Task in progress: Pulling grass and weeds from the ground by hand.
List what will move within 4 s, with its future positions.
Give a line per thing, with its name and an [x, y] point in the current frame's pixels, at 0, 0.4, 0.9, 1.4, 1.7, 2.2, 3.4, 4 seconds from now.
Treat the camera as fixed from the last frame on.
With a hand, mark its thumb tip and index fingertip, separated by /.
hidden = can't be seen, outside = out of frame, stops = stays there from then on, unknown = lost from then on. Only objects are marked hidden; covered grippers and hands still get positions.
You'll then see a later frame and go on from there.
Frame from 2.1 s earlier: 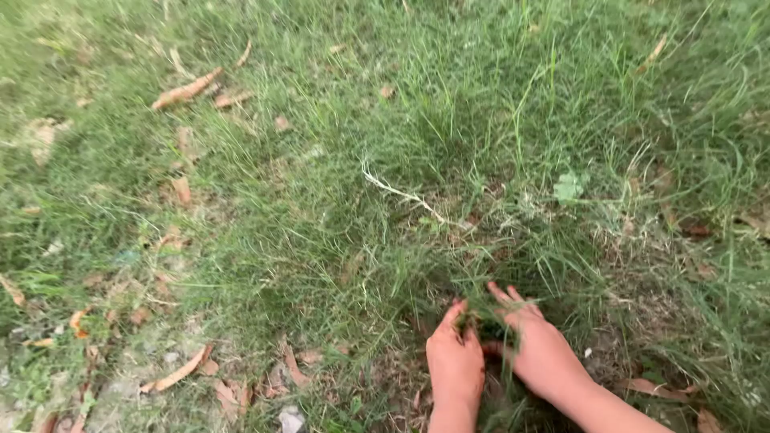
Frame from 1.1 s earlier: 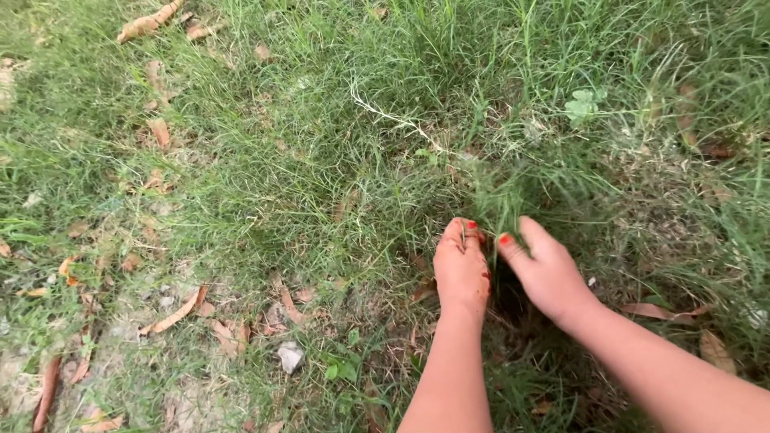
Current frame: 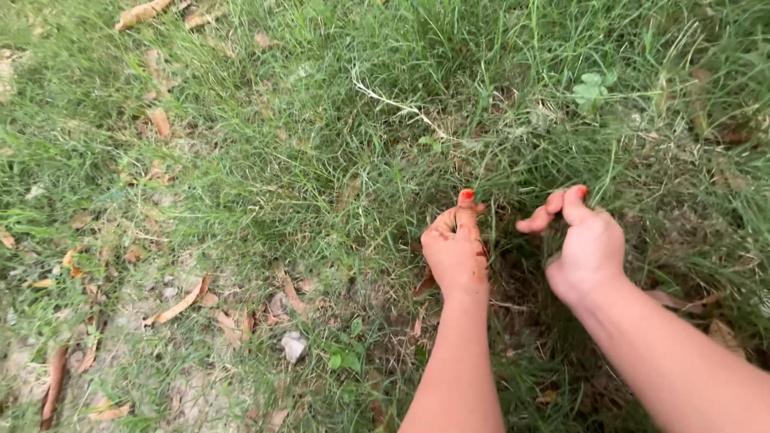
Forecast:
bunch of grass and weeds: [505, 198] [513, 227] [552, 320] [540, 377] [348, 209] [433, 239] [526, 183] [530, 227]
long dry brown leaf: hidden hidden hidden hidden hidden hidden [593, 139] [569, 182]
left hand: [466, 192]/[480, 217] [482, 203]/[482, 242] [535, 292]/[544, 313] [520, 301]/[516, 320] [367, 105]/[335, 167] [472, 285]/[424, 238] [456, 183]/[472, 188] [505, 222]/[514, 240]
right hand: [575, 183]/[558, 204] [543, 213]/[543, 239] [555, 306]/[566, 334] [589, 372]/[630, 396] [690, 223]/[732, 249] [649, 251]/[651, 240] [593, 169]/[581, 182] [585, 240]/[583, 253]

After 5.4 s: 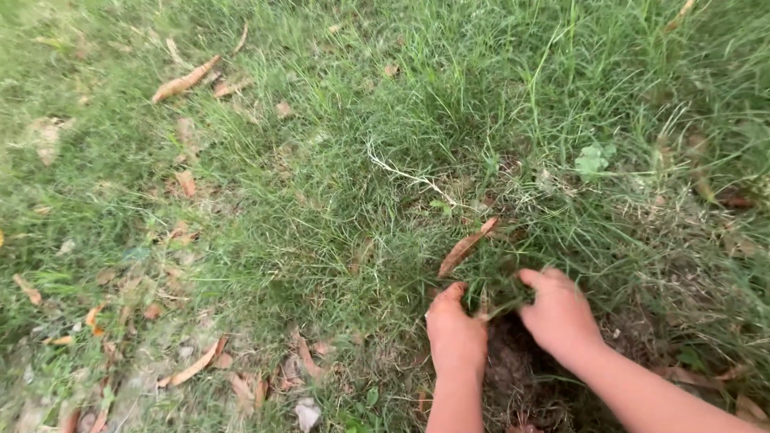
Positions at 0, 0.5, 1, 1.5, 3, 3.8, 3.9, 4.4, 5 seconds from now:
bunch of grass and weeds: [496, 289] [494, 239] [492, 282] [502, 279] [418, 329] outside outside [413, 303] [465, 246]
left hand: [483, 317]/[461, 285] [442, 240]/[427, 232] [460, 268]/[457, 267] [368, 374]/[356, 374] [411, 360]/[404, 346] [553, 395]/[565, 407] [556, 384]/[556, 397] [453, 363]/[389, 294] [419, 259]/[403, 258]
right hand: [513, 314]/[521, 274] [533, 230]/[526, 245] [502, 287]/[495, 288] [502, 292]/[505, 309] [443, 367]/[430, 351] outside outside [554, 292]/[586, 268] [505, 247]/[501, 255]

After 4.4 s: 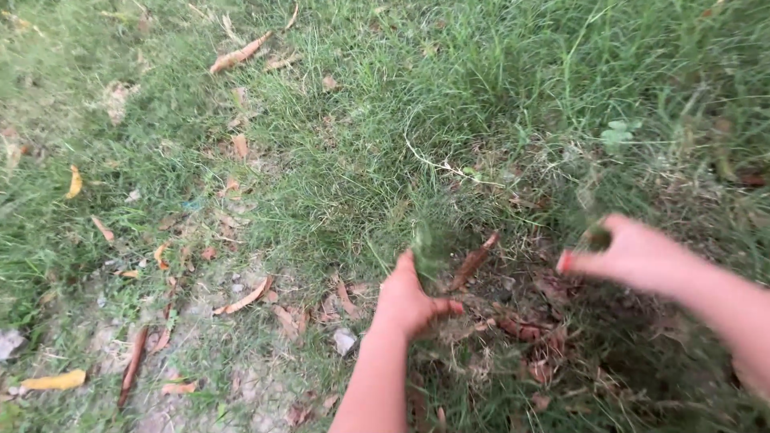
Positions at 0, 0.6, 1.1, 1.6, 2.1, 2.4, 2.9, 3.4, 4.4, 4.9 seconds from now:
bunch of grass and weeds: [433, 259] [482, 217] [491, 231] [510, 232] [497, 280] [452, 263] [505, 235] [486, 208] [489, 344] [495, 373]
left hand: [465, 306]/[413, 250] [440, 227]/[426, 226] [454, 210]/[437, 214] [468, 231]/[467, 227] [441, 263]/[429, 264] [497, 286]/[428, 239] [475, 260]/[468, 234] [463, 222]/[464, 218] [470, 383]/[449, 340] [474, 392]/[470, 372]
right hand: [557, 254]/[589, 238] [518, 219]/[514, 226] [527, 219]/[525, 225] [520, 276]/[513, 280] [537, 277]/[534, 283] [591, 290]/[639, 258] [535, 253]/[537, 235] [502, 207]/[500, 218] [550, 366]/[521, 318] [522, 391]/[502, 366]

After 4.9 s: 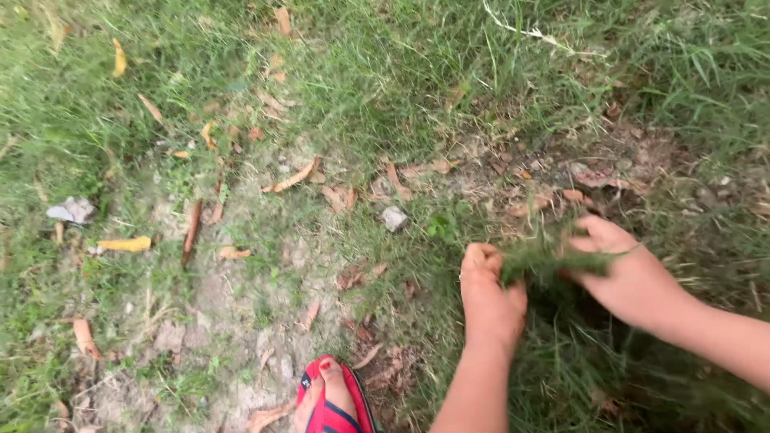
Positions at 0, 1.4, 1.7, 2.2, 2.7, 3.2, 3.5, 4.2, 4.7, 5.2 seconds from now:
bunch of grass and weeds: [541, 259] [626, 221] [632, 261] [638, 253] outside [663, 114] [666, 73] [670, 34] [610, 157] [708, 51]
left hand: [516, 276]/[513, 258] [510, 238]/[517, 245] [537, 252]/[540, 257] [562, 225]/[562, 234] [609, 19]/[591, 49] [636, 132]/[559, 87] [648, 101]/[619, 70] [608, 35]/[594, 46] [598, 131]/[569, 147] [672, 56]/[602, 11]
right hand: [569, 275]/[550, 252] [646, 210]/[626, 208] [656, 264]/[640, 274] [668, 258]/[664, 270] outside [697, 167]/[765, 151] [664, 122]/[703, 105] [710, 30]/[702, 45] [611, 211]/[616, 195] [699, 119]/outside

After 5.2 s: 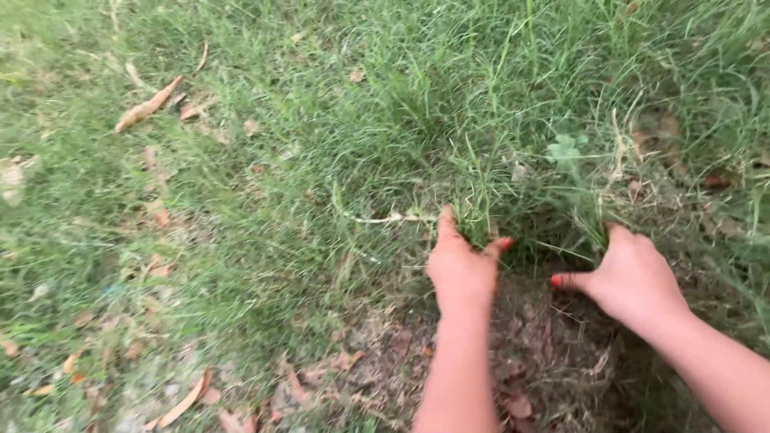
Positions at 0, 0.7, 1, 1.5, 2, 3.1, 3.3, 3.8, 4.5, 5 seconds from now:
bunch of grass and weeds: [535, 229] [530, 194] [532, 190] [538, 306] [515, 262] [519, 216] [533, 235] [496, 250] [445, 204] [438, 222]
left hand: [507, 243]/[442, 207] [478, 200]/[472, 200] [454, 202]/[474, 190] [505, 285]/[508, 279] [503, 286]/[459, 267] [512, 236]/[502, 220] [527, 265]/[516, 241] [468, 259]/[446, 253] [421, 216]/[421, 212] [430, 238]/[425, 237]
right hand: [553, 282]/[603, 231] [578, 193]/[605, 187] [580, 191]/[576, 201] [578, 336]/[585, 329] [514, 287]/[563, 253] [542, 261]/[534, 251] [555, 295]/[549, 293] [498, 274]/[532, 252] [455, 195]/[481, 186] [440, 232]/[444, 231]

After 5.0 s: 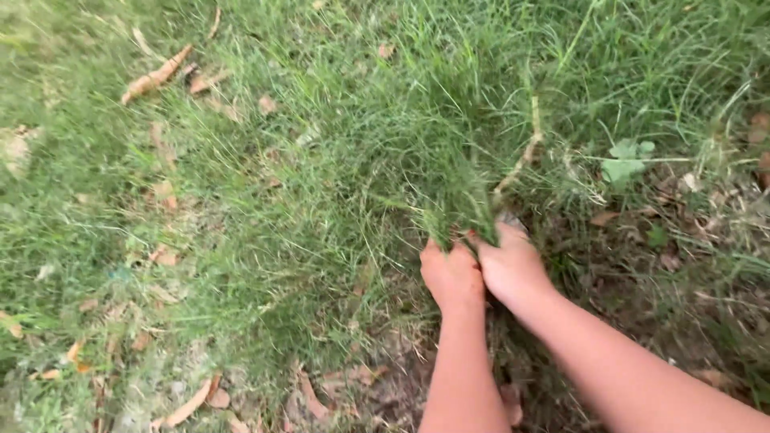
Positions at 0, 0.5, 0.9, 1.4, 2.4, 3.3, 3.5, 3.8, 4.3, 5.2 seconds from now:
bunch of grass and weeds: [469, 223] [487, 222] [473, 222] [472, 236] [597, 108] [597, 59] [534, 71] [388, 125] [150, 292] [193, 369]
left hand: [460, 240]/[452, 237] [457, 240]/[462, 240] [459, 245]/[459, 243] [469, 266]/[463, 256] [516, 95]/[495, 123] outside outside [347, 17]/[384, 55] [92, 239]/[138, 236] [153, 399]/[159, 424]
right hand: [473, 234]/[475, 232] [498, 213]/[494, 222] [466, 197]/[467, 210] [468, 230]/[466, 239] [616, 23]/[598, 60] [565, 51]/[569, 50] [496, 45]/[519, 41] [350, 88]/[351, 110] [88, 300]/[106, 302] [181, 408]/[198, 360]

